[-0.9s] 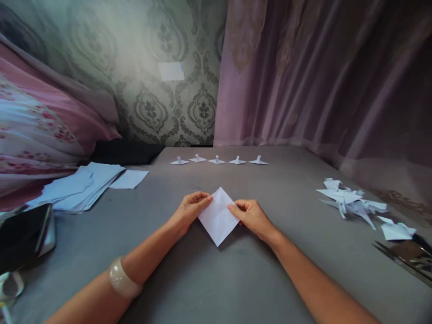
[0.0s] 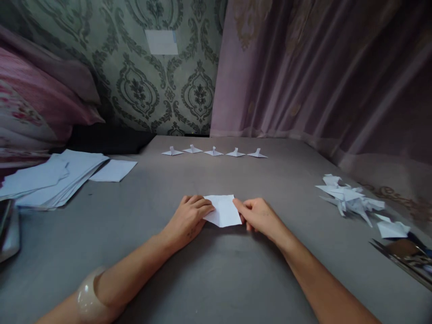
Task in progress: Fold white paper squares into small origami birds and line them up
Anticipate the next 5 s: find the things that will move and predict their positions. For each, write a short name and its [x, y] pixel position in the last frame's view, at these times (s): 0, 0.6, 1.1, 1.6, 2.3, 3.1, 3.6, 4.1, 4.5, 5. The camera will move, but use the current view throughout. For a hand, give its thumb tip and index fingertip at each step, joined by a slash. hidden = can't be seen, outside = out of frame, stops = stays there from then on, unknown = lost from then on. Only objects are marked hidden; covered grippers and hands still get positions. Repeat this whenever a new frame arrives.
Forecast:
left hand: [206, 215]/[216, 211] [207, 205]/[201, 217] [205, 209]/[198, 218] [214, 218]/[222, 216] [217, 212]/[214, 218] [220, 201]/[219, 204] [205, 203]/[210, 202] [212, 206]/[213, 213] [211, 208]/[209, 209] [211, 210]/[215, 206]
right hand: [233, 201]/[236, 215] [230, 206]/[233, 216] [228, 204]/[236, 213] [230, 204]/[226, 202] [235, 197]/[232, 196] [229, 197]/[223, 199] [227, 211]/[220, 213] [226, 204]/[229, 213] [225, 204]/[230, 212] [225, 205]/[227, 206]

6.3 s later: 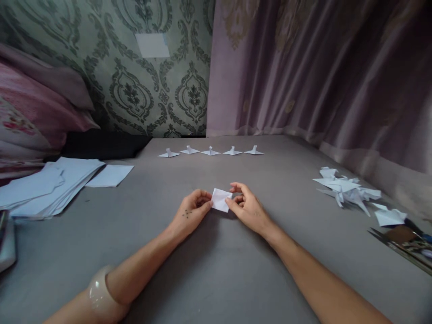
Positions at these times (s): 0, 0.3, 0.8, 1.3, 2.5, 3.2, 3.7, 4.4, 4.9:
left hand: [215, 201]/[213, 200] [210, 208]/[216, 197] [215, 210]/[217, 212] [214, 205]/[214, 209] [212, 216]/[227, 209] [210, 219]/[213, 222] [208, 219]/[211, 224] [205, 217]/[208, 222] [209, 195]/[207, 192]
right hand: [227, 200]/[230, 186] [226, 200]/[227, 193] [233, 209]/[224, 209] [227, 204]/[229, 212] [243, 209]/[233, 214] [218, 209]/[223, 208] [218, 214]/[221, 210] [238, 215]/[236, 213] [225, 198]/[217, 199]

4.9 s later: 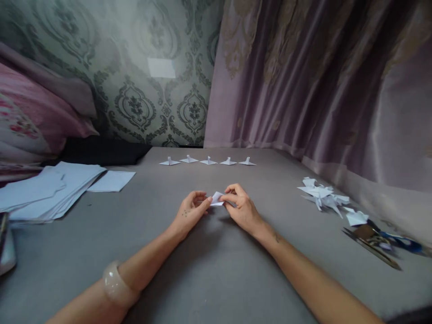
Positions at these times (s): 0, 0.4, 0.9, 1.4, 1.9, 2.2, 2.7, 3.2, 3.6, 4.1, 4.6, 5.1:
white origami paper square: [217, 199] [215, 202] [214, 198] [217, 205] [218, 208] [218, 210] [218, 212] [218, 205] [218, 202] [219, 200] [215, 203] [215, 206]
left hand: [212, 198]/[209, 196] [213, 196]/[210, 198] [213, 197]/[211, 196] [218, 201]/[218, 205] [218, 202]/[218, 206] [220, 204]/[220, 205] [231, 223]/[222, 210] [211, 198]/[208, 202] [214, 197]/[213, 190] [216, 199]/[214, 192] [210, 196]/[211, 198] [209, 196]/[205, 197]
right hand: [226, 202]/[218, 202] [228, 207]/[215, 205] [222, 212]/[214, 199] [223, 204]/[222, 206] [226, 205]/[221, 207] [223, 206]/[220, 209] [223, 208]/[226, 212] [229, 199]/[228, 198] [222, 208]/[221, 198] [224, 202]/[221, 200] [227, 202]/[224, 208] [230, 203]/[228, 198]

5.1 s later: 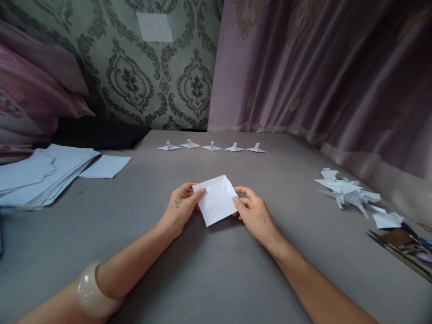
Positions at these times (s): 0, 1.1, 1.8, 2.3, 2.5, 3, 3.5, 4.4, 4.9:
left hand: [208, 188]/[205, 189] [215, 213]/[223, 208] [212, 209]/[220, 209] [220, 213]/[221, 214] [221, 214]/[220, 218] [221, 209]/[220, 212] [218, 206]/[217, 208] stops
right hand: [233, 197]/[231, 191] [234, 207]/[225, 198] [230, 208]/[223, 210] [237, 210]/[227, 211] [239, 210]/[230, 210] [235, 211]/[229, 212] [234, 208]/[232, 211] [240, 210]/[236, 211] [239, 207]/[233, 205]

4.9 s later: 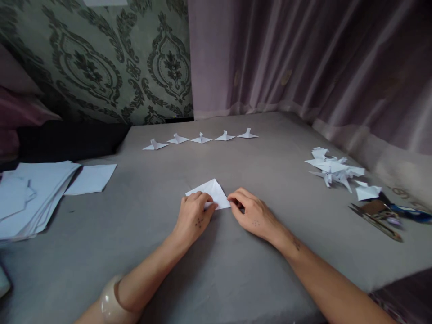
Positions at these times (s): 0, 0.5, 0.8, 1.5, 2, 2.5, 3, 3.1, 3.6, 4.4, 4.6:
white origami paper square: [211, 193] [217, 192] [218, 194] [227, 205] [227, 200] [226, 197] [227, 199] [227, 199] [230, 199] [228, 190] [224, 196]
left hand: [215, 205]/[212, 204] [211, 205]/[214, 205] [208, 204]/[214, 203] [209, 196]/[208, 196] [210, 213]/[218, 214] [214, 199]/[211, 201] [213, 197]/[208, 201] [213, 197]/[209, 194] [225, 207]/[226, 200] [211, 194]/[219, 189] [209, 198]/[217, 198]
right hand: [234, 204]/[228, 202] [234, 206]/[231, 211] [236, 209]/[224, 197] [239, 202]/[234, 201] [243, 202]/[229, 203] [236, 200]/[236, 205] [239, 201]/[246, 210] [239, 201]/[245, 208] [250, 207]/[235, 195] [240, 200]/[231, 202] [235, 208]/[229, 211]

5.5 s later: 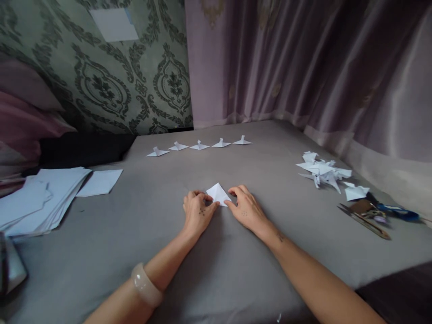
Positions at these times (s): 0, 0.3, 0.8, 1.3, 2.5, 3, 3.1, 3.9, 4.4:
white origami paper square: [218, 194] [219, 194] [217, 193] [226, 190] [220, 195] [226, 188] [227, 190] [229, 206] [229, 203]
left hand: [216, 201]/[212, 200] [216, 201]/[208, 198] [218, 201]/[207, 189] [214, 196]/[217, 194] [219, 203]/[215, 200] [225, 197]/[222, 197] [225, 197]/[224, 194] stops
right hand: [227, 201]/[228, 194] [225, 200]/[227, 191] [221, 201]/[225, 199] [227, 196]/[230, 180] [226, 197]/[228, 194] [229, 195]/[231, 201] [230, 195]/[235, 204] [230, 198]/[228, 198] [230, 194]/[225, 197]

